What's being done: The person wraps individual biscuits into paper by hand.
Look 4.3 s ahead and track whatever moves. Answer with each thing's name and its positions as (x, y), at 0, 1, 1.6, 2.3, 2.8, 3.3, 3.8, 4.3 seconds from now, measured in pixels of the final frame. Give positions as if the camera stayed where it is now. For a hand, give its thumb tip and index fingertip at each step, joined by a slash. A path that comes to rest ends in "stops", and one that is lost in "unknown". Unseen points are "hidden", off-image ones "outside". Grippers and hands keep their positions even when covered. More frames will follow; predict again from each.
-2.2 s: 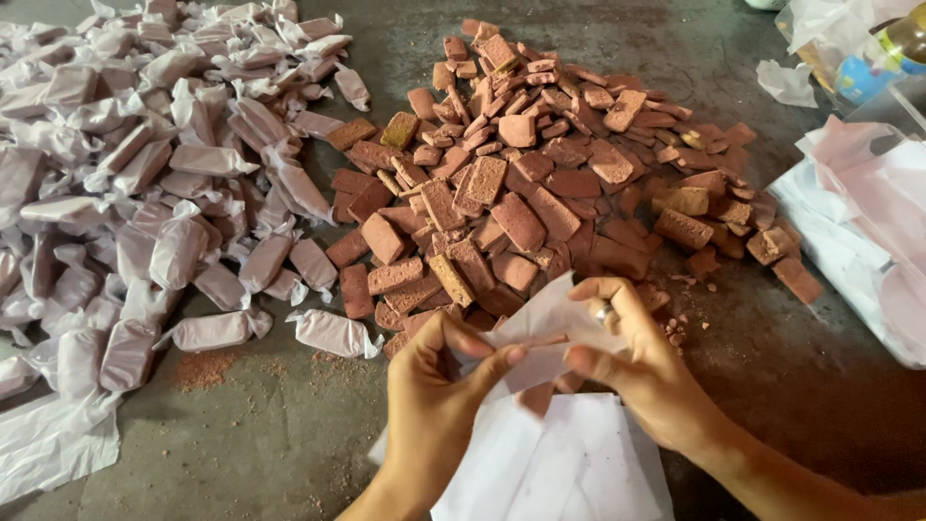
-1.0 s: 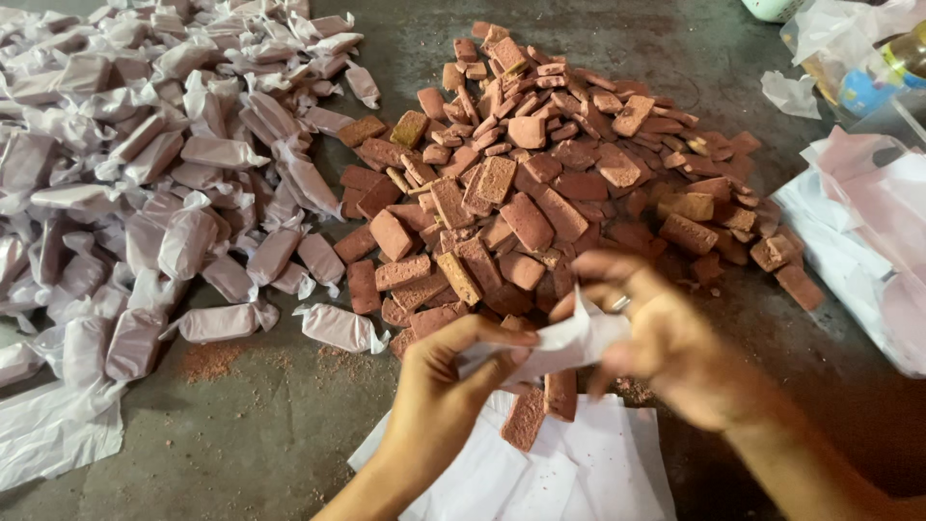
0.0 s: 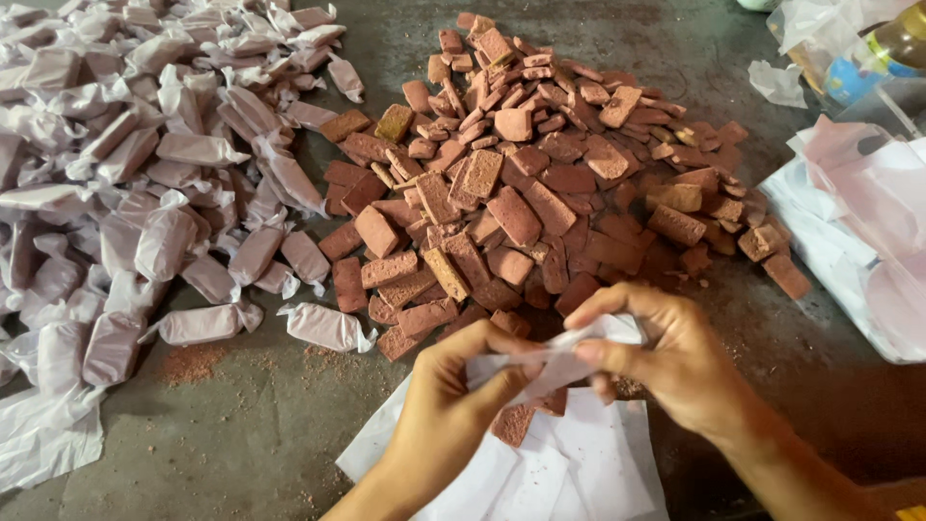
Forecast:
brown rectangular biscuit: (551, 399) (551, 399) (551, 399) (592, 355) (633, 322) (569, 343) (557, 350) (552, 343)
white wrapping paper: hidden hidden hidden (498, 411) (472, 363) (475, 319) (524, 323) (522, 325)
left hand: (537, 367)/(536, 372) (527, 370)/(532, 353) (541, 371)/(510, 389) (463, 391)/(438, 360) (420, 300)/(418, 324) (397, 271)/(405, 291) (515, 323)/(502, 297) (539, 339)/(506, 254)
right hand: (580, 356)/(571, 325) (571, 370)/(570, 348) (603, 340)/(624, 337) (584, 379)/(579, 350) (665, 312)/(649, 294) (583, 327)/(574, 312) (582, 325)/(577, 312) (588, 335)/(569, 285)

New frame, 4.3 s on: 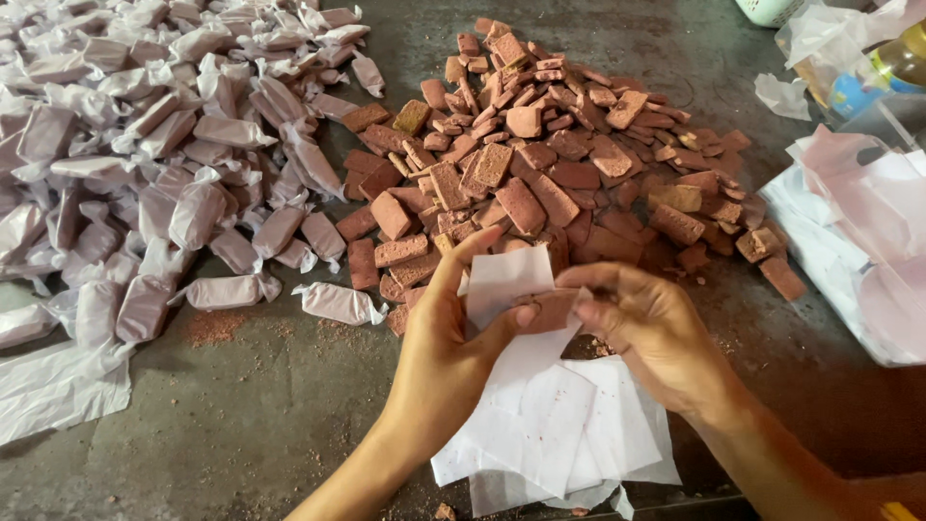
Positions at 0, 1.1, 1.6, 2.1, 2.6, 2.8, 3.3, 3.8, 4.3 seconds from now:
brown rectangular biscuit: (547, 310) (558, 322) (550, 316) (541, 322) (557, 320) (567, 323) (522, 297) hidden hidden
white wrapping paper: (521, 301) (562, 312) (559, 321) (536, 313) (559, 323) (568, 325) (523, 301) hidden hidden
brown rectangular biscuit: hidden hidden hidden hidden hidden hidden hidden (585, 273) (554, 339)
white wrapping paper: hidden (434, 307) (434, 307) (434, 307) (434, 307) (434, 307) (471, 300) (497, 294) (522, 310)
left hand: (535, 309)/(509, 232) (537, 318)/(516, 252) (555, 331)/(538, 342) (544, 329)/(505, 268) (546, 346)/(549, 302) (548, 362)/(550, 302) (476, 326)/(479, 284) (475, 320)/(472, 299) (509, 328)/(532, 335)
right hand: (583, 314)/(567, 270) (583, 328)/(575, 296) (578, 344)/(574, 299) (571, 339)/(582, 263) (599, 321)/(602, 320) (602, 306)/(596, 293) (586, 311)/(581, 302) (613, 283)/(590, 258) (609, 335)/(622, 288)

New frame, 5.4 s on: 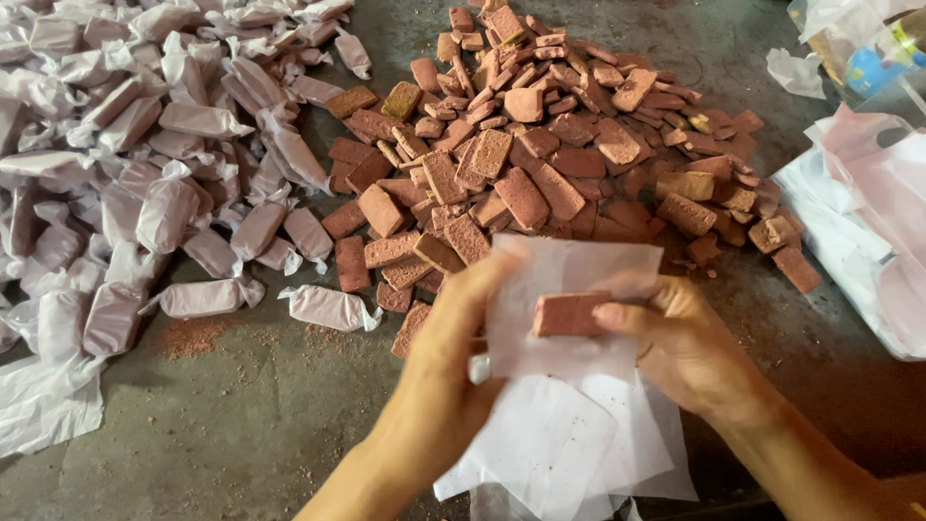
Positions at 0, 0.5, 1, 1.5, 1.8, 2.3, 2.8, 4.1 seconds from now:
brown rectangular biscuit: (572, 314) (543, 330) (565, 349) (554, 327) (588, 368) hidden hidden hidden
white wrapping paper: (570, 308) (543, 318) (560, 351) (554, 326) (587, 367) hidden hidden hidden
brown rectangular biscuit: hidden hidden hidden hidden hidden (576, 308) (607, 290) (548, 330)
white wrapping paper: hidden hidden hidden hidden hidden (539, 390) (516, 319) (548, 333)
left hand: (504, 337)/(509, 271) (538, 333)/(516, 319) (549, 384)/(559, 355) (530, 354)/(535, 327) (578, 399)/(575, 382) (498, 381)/(488, 352) (469, 318)/(456, 322) (530, 347)/(495, 288)
right hand: (599, 320)/(586, 299) (571, 345)/(584, 238) (610, 350)/(594, 345) (598, 313)/(600, 292) (592, 315)/(609, 304) (573, 327)/(580, 302) (644, 299)/(639, 279) (565, 351)/(545, 315)

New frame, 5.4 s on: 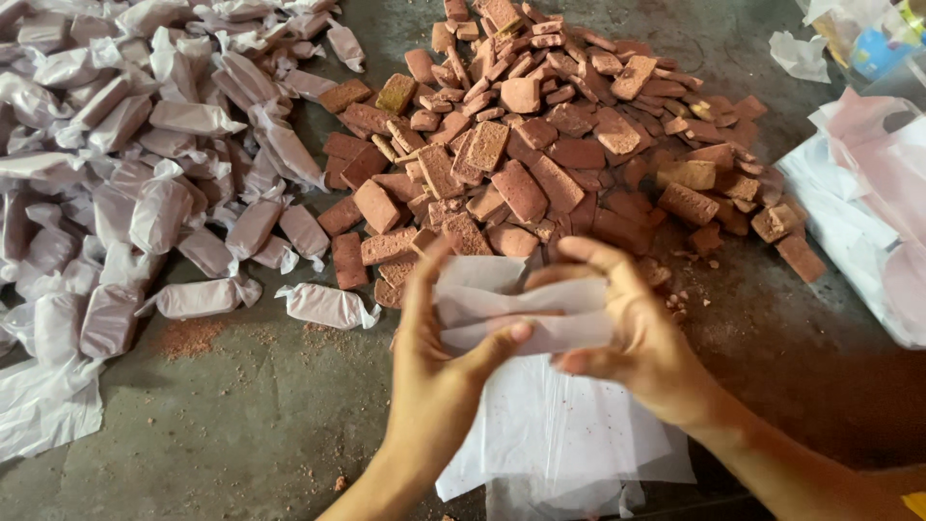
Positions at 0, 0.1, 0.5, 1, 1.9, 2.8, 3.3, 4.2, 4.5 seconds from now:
brown rectangular biscuit: (524, 314) (539, 344) (552, 326) (581, 351) hidden hidden hidden hidden hidden
white wrapping paper: (524, 316) (543, 343) (552, 326) (581, 351) hidden hidden hidden hidden hidden
brown rectangular biscuit: hidden hidden hidden hidden (518, 315) (533, 311) (506, 302) (538, 305) (549, 336)
white wrapping paper: (485, 272) (485, 272) (485, 272) (485, 272) (495, 318) (522, 306) (500, 301) (532, 305) (538, 334)
left hand: (528, 330)/(470, 261) (543, 343)/(540, 327) (547, 360)/(541, 312) (570, 395)/(548, 388) (485, 300)/(473, 265) (472, 303)/(461, 235) (501, 312)/(466, 327) (520, 340)/(514, 282) (530, 342)/(499, 369)
right hand: (575, 347)/(573, 276) (561, 345)/(554, 333) (590, 323)/(587, 310) (602, 311)/(628, 302) (546, 320)/(543, 297) (560, 319)/(555, 301) (581, 365)/(577, 276) (578, 289)/(592, 285) (589, 326)/(618, 314)

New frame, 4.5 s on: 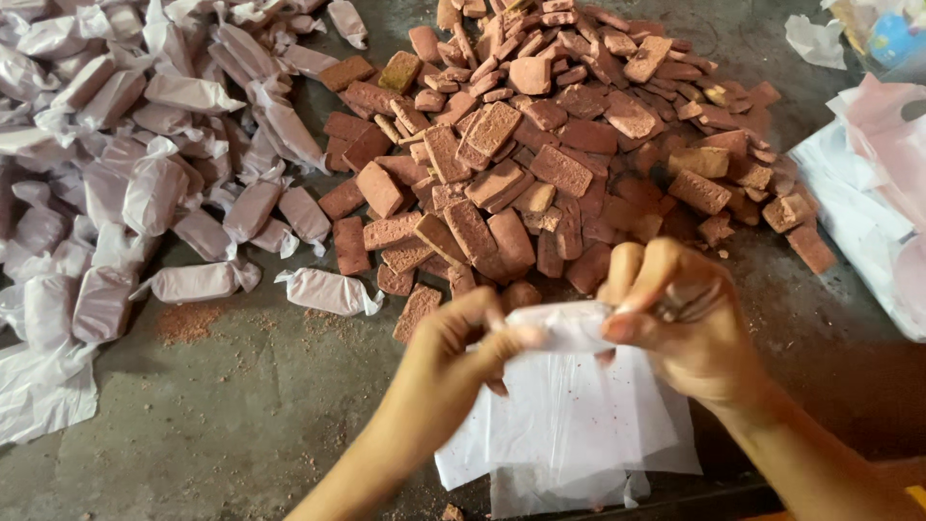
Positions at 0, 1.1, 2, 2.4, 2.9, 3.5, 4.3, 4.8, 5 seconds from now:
brown rectangular biscuit: hidden (632, 208) (551, 315) (548, 313) (564, 302) (536, 321) (555, 311) hidden hidden
white wrapping paper: hidden (515, 288) (527, 308) (548, 306) (562, 306) (543, 320) (555, 311) hidden hidden
left hand: (542, 333)/(510, 360) (486, 291)/(493, 296) (520, 325)/(490, 263) (527, 331)/(512, 251) (547, 350)/(530, 271) (529, 331)/(507, 277) (524, 316)/(519, 328) (497, 315)/(479, 291) (513, 341)/(492, 331)
right hand: (604, 318)/(633, 306) (629, 223)/(622, 202) (572, 326)/(581, 262) (572, 315)/(564, 293) (596, 303)/(575, 290) (568, 337)/(573, 296) (622, 297)/(622, 300) (585, 261)/(588, 232) (572, 275)/(581, 221)

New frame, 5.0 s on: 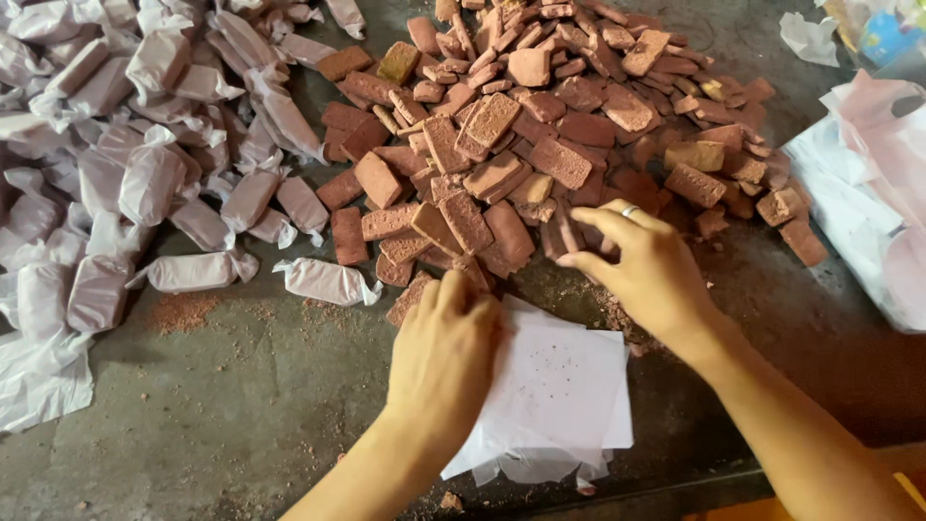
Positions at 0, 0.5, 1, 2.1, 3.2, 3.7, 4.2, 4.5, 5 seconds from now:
brown rectangular biscuit: (569, 232) (617, 195) (557, 337) (542, 294) (568, 269) (571, 279) (537, 275) (536, 283) (551, 295)
white wrapping paper: hidden hidden (536, 292) (546, 274) (566, 262) (567, 278) (546, 270) (548, 282) (566, 295)
left hand: (510, 331)/(489, 322) (529, 343)/(511, 294) (525, 297)/(505, 287) (526, 291)/(516, 278) (471, 285)/(469, 217) (462, 279)/(421, 174) (532, 301)/(498, 310) (542, 303)/(511, 300) (538, 320)/(544, 293)
right hand: (568, 266)/(577, 213) (637, 213)/(644, 188) (595, 315)/(595, 314) (563, 315)/(541, 273) (601, 278)/(591, 276) (609, 277)/(600, 276) (614, 333)/(607, 238) (577, 308)/(601, 203) (595, 316)/(590, 281)

